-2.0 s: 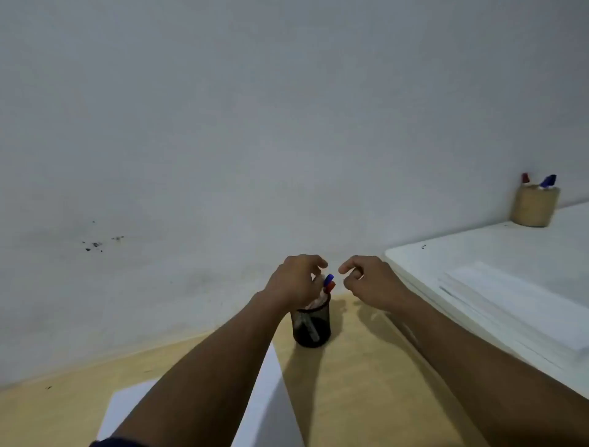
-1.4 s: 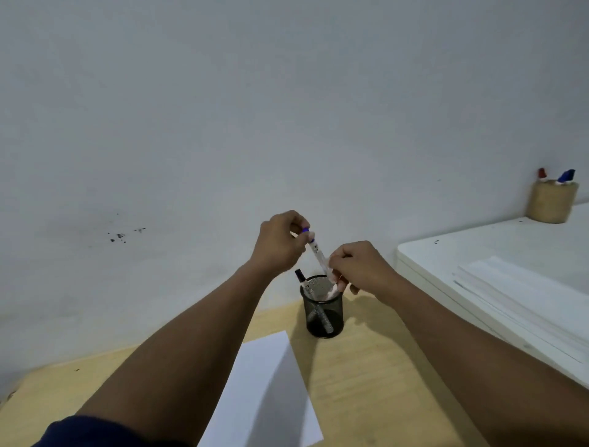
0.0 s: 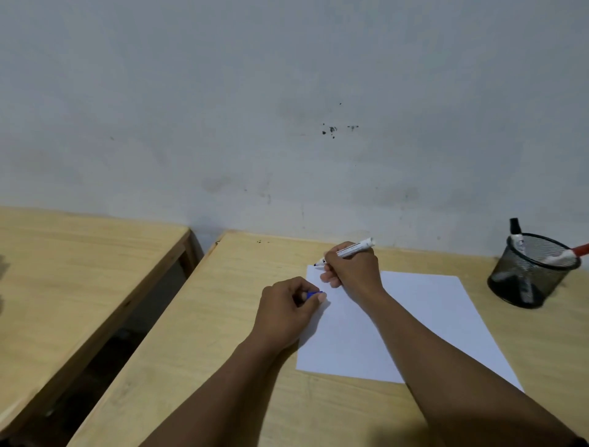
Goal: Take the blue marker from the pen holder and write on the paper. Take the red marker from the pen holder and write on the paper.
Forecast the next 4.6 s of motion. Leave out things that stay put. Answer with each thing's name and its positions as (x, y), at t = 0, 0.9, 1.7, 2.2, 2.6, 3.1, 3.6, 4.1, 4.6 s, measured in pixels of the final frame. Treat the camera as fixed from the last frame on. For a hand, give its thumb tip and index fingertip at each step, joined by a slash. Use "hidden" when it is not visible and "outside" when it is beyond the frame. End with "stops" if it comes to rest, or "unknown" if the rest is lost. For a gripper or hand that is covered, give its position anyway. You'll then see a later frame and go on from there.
blue marker: (346, 252) (338, 252) (438, 241) (499, 240) (537, 214) (545, 267) stops
red marker: (558, 260) (558, 260) (558, 260) (558, 260) (558, 260) (558, 260) outside (495, 198) (382, 236)
blue marker cap: (311, 296) (310, 293) (387, 250) (452, 241) (514, 190) (532, 226) (548, 257) stops
red marker cap: (581, 250) (581, 250) (581, 250) (581, 250) (581, 250) (581, 250) outside hidden hidden
left hand: (321, 294)/(319, 297) (320, 290)/(315, 295) (381, 249)/(385, 248) (444, 238)/(448, 246) (520, 190)/(515, 198) (561, 238)/(559, 230) outside (467, 179)/(450, 197) (313, 277)/(304, 289)
right hand: (328, 258)/(327, 261) (320, 259)/(321, 263) (413, 234)/(413, 243) (465, 228)/(469, 240) outside outside outside (502, 187)/(490, 196) (365, 232)/(369, 233)

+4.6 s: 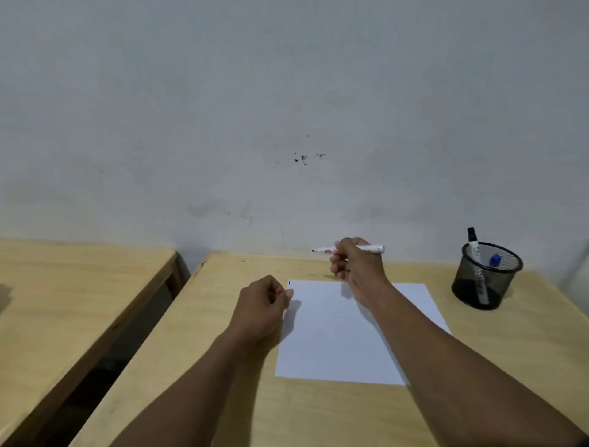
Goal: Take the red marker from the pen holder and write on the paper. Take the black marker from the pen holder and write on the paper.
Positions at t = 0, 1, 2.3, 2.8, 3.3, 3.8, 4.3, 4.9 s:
red marker: (350, 249) (318, 269) (477, 241) (502, 236) (480, 247) stops
black marker: (478, 265) (478, 265) (478, 265) (478, 265) (474, 279) (472, 236) (389, 220) (341, 230)
red marker cap: hidden (284, 299) hidden hidden (476, 232) stops
black marker cap: (472, 234) (472, 234) (472, 234) (472, 234) (440, 227) (401, 219) (355, 209) (266, 257)
left hand: (291, 291)/(283, 302) (293, 294)/(285, 300) (449, 240)/(434, 256) (496, 215)/(476, 219) (482, 231)/(483, 229) (478, 211)/(467, 210) (363, 213)/(350, 224) (263, 243)/(268, 270)
right hand: (336, 247)/(339, 247) (299, 275)/(302, 277) (455, 218)/(457, 243) (554, 238)/(535, 253) (553, 249)/(536, 260) (512, 236)/(495, 252) (390, 207)/(383, 220) (324, 222)/(323, 232)

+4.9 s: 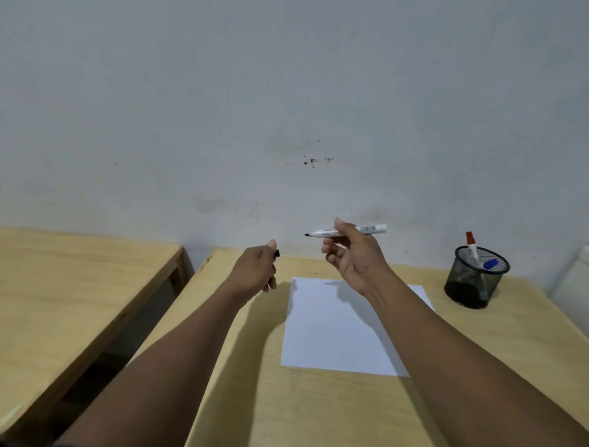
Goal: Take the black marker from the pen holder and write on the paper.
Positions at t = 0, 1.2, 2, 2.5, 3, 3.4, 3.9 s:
black marker: (347, 231) (322, 264) (396, 248) (442, 253) (455, 251) (460, 234) (479, 248)
black marker cap: (276, 253) hidden (340, 256) (399, 254) (421, 245) (449, 216) hidden
left hand: (274, 239)/(277, 265) (284, 274)/(286, 295) (335, 257)/(335, 264) (391, 254)/(389, 260) (419, 241)/(413, 248) (451, 210)/(445, 213) (480, 231)/(474, 231)
right hand: (333, 222)/(332, 231) (301, 270)/(307, 274) (379, 245)/(374, 252) (427, 245)/(428, 254) (443, 234)/(437, 252) (515, 237)/(509, 258) (511, 250)/(510, 263)

